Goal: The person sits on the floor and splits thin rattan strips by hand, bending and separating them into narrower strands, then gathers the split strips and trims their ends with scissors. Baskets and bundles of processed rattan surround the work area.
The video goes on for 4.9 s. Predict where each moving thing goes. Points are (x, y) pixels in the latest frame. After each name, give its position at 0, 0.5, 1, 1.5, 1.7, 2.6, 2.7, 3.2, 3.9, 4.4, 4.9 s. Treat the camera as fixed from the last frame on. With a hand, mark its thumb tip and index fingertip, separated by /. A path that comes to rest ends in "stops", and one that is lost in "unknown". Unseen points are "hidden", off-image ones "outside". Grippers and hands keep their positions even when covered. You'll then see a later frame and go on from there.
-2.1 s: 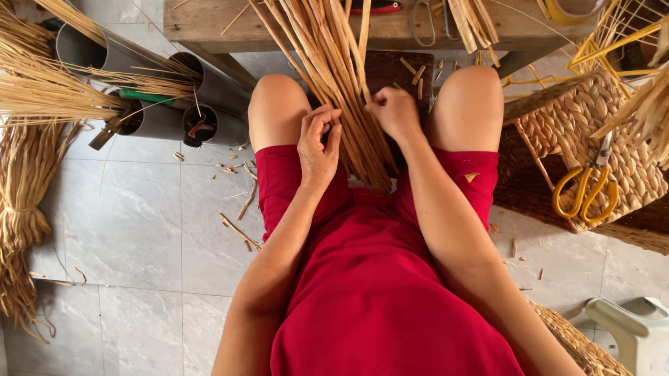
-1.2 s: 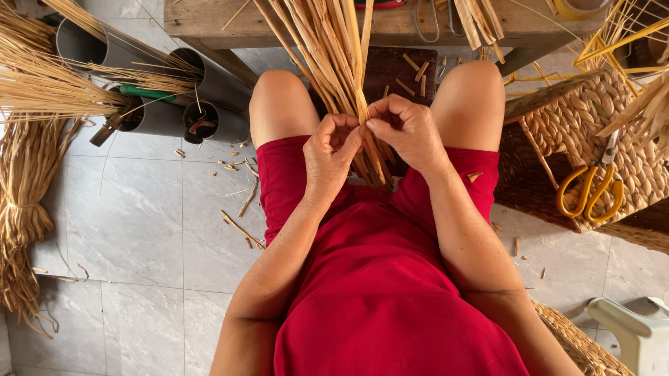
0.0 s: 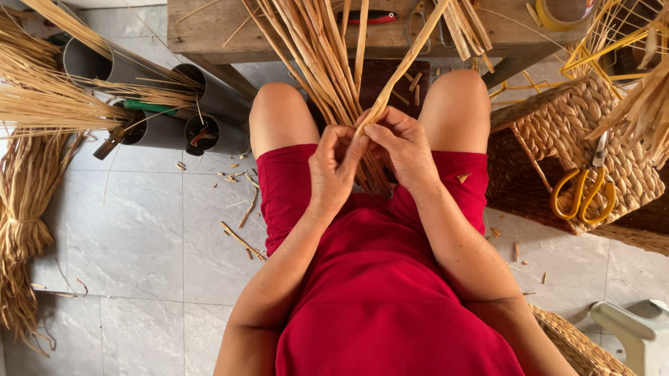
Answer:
tan dried fiber strip 1: (391, 86) (412, 74) (424, 93) (419, 117) (349, 101) (358, 122) (365, 118) (340, 109) (501, 1) hidden hidden
tan dried fiber strip 2: hidden hidden hidden hidden hidden (354, 27) (354, 27) (354, 27) (354, 27) (354, 27) (392, 6)
left hand: (365, 138)/(358, 140) (368, 148)/(362, 147) (352, 172)/(348, 173) (322, 195)/(320, 193) (279, 179)/(279, 179) (239, 132)/(241, 127) (209, 135)/(212, 130) (336, 135)/(339, 134) (323, 141)/(332, 129) (332, 141)/(342, 129) (333, 140)/(341, 130)
right hand: (371, 124)/(365, 120) (380, 109)/(380, 108) (422, 74)/(417, 69) (499, 36)/(497, 28) (574, 26)/(552, 26) (421, 113)/(411, 112) (451, 101)/(440, 104) (356, 146)/(352, 139) outside (397, 42)/(399, 43) (399, 13)/(404, 14)

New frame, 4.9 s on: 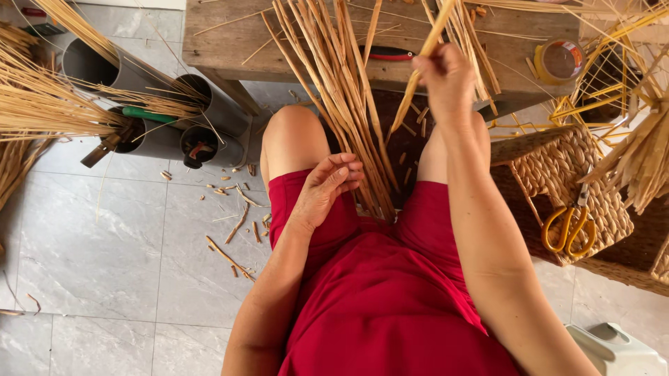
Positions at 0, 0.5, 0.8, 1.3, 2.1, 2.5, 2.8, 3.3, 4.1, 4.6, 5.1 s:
tan dried fiber strip 2: (423, 57) (372, 116) (369, 125) (368, 133) (457, 109) (450, 123) (467, 142) (370, 161) (400, 155) (449, 137) (463, 56)
left hand: (343, 169)/(350, 159) (377, 157)/(375, 143) (376, 166)/(373, 159) (374, 169)/(370, 169) (372, 172)/(370, 173) (376, 200)/(370, 200) (359, 223)/(354, 223) (295, 220)/(296, 221) (255, 156)/(257, 152) (319, 159)/(322, 158) (343, 167)/(348, 159)
right hand: (416, 57)/(420, 59) (383, 160)/(396, 149) (388, 174)/(392, 154) (386, 168)/(387, 162) (388, 150)/(381, 147) (427, 120)/(417, 115) (481, 95)/(472, 94) (617, 94)/(591, 91) (449, 136)/(440, 133) (434, 144)/(426, 136) (450, 26)/(452, 27)

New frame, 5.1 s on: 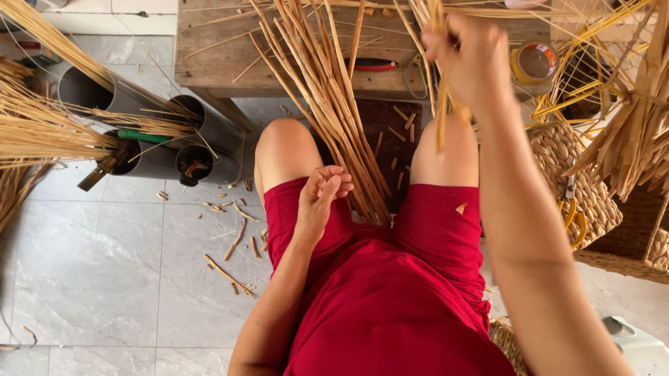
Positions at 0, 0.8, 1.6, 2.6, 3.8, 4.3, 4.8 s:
tan dried fiber strip 3: hidden (351, 106) (348, 119) (363, 155) (387, 129) (417, 77) (432, 63)
left hand: (337, 176)/(341, 168) (336, 176)/(345, 171) (360, 157)/(358, 146) (355, 180)/(353, 182) (309, 153)/(308, 138) (328, 161)/(320, 143) (313, 162)/(309, 146)
right hand: (429, 37)/(431, 38) (356, 135)/(365, 135) (369, 172)/(363, 163) (398, 143)/(396, 143) (397, 132)/(390, 135) (419, 57)/(408, 62) (437, 2)/outside

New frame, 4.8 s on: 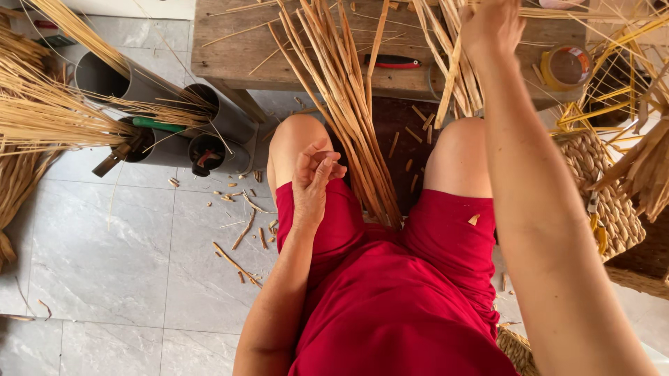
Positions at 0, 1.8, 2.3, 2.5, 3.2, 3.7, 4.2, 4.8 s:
tan dried fiber strip 4: hidden hidden (365, 89) (388, 99) (369, 122) (369, 128) (379, 141) (502, 135)
left hand: (327, 159)/(324, 142) (329, 157)/(331, 143) (330, 160)/(332, 146) (332, 159)/(333, 146) (375, 161)/(372, 155) (381, 175)/(376, 175) (273, 145)/(276, 159) (212, 155)/(221, 158)
right hand: outside (429, 47)/(422, 51) (378, 126)/(379, 123) (389, 119)/(390, 114) (386, 164)/(384, 151) (391, 160)/(391, 158) (478, 123)/(473, 126) (502, 129)/(486, 127)

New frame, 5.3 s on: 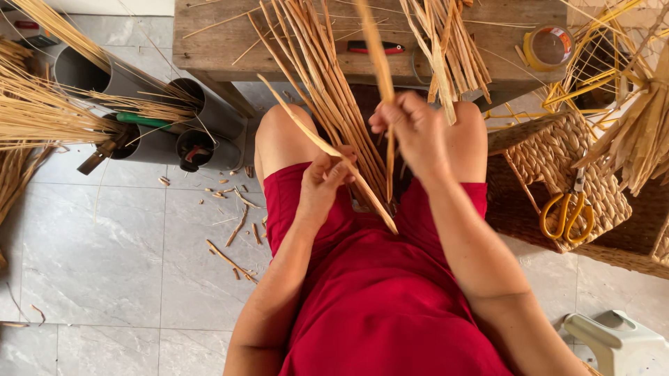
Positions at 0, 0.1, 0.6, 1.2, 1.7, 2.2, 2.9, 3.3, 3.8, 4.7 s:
tan dried fiber strip 4: (387, 94) (396, 77) (334, 125) (437, 32) (442, 53) stops
tan dried fiber strip 5: hidden hidden hidden hidden hidden hidden (363, 102) (334, 101) (343, 106) (353, 105)
left hand: (344, 161)/(349, 147) (339, 157)/(346, 142) (356, 168)/(337, 133) (352, 160)/(335, 132) (354, 160)/(342, 135) (352, 158)/(344, 133) (344, 146)/(337, 128) (348, 128)/(345, 123) (350, 134)/(348, 133) (361, 140)/(350, 136)
right hand: (382, 107)/(379, 111) (392, 90)/(386, 96) (352, 139)/(354, 143) outside (441, 40)/(448, 12) unknown

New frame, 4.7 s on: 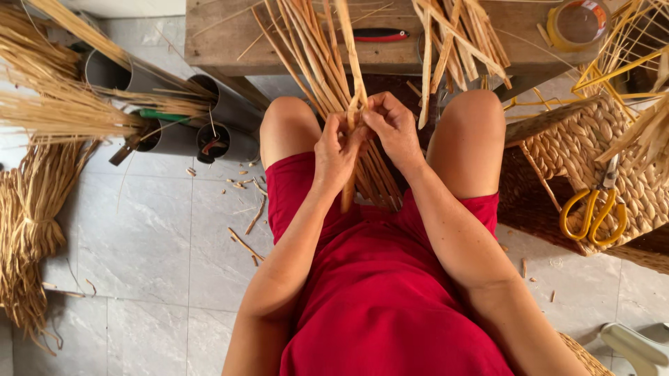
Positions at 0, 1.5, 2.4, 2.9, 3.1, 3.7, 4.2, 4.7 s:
tan dried fiber strip 5: (359, 94) (300, 114) (457, 121) (402, 64) (468, 9) hidden hidden hidden
left hand: (366, 130)/(355, 126) (284, 157)/(291, 161) (185, 139)/(202, 130) (354, 147)/(359, 133) (313, 140)/(325, 128) (313, 139)/(325, 128) (339, 125)/(340, 112) (355, 118)/(353, 116)
right hand: (366, 114)/(365, 112) (365, 114)/(349, 116) (510, 85)/(498, 86) (386, 55)/(388, 59) outside (371, 119)/(377, 119) (365, 124)/(367, 119) (364, 123)/(360, 114)

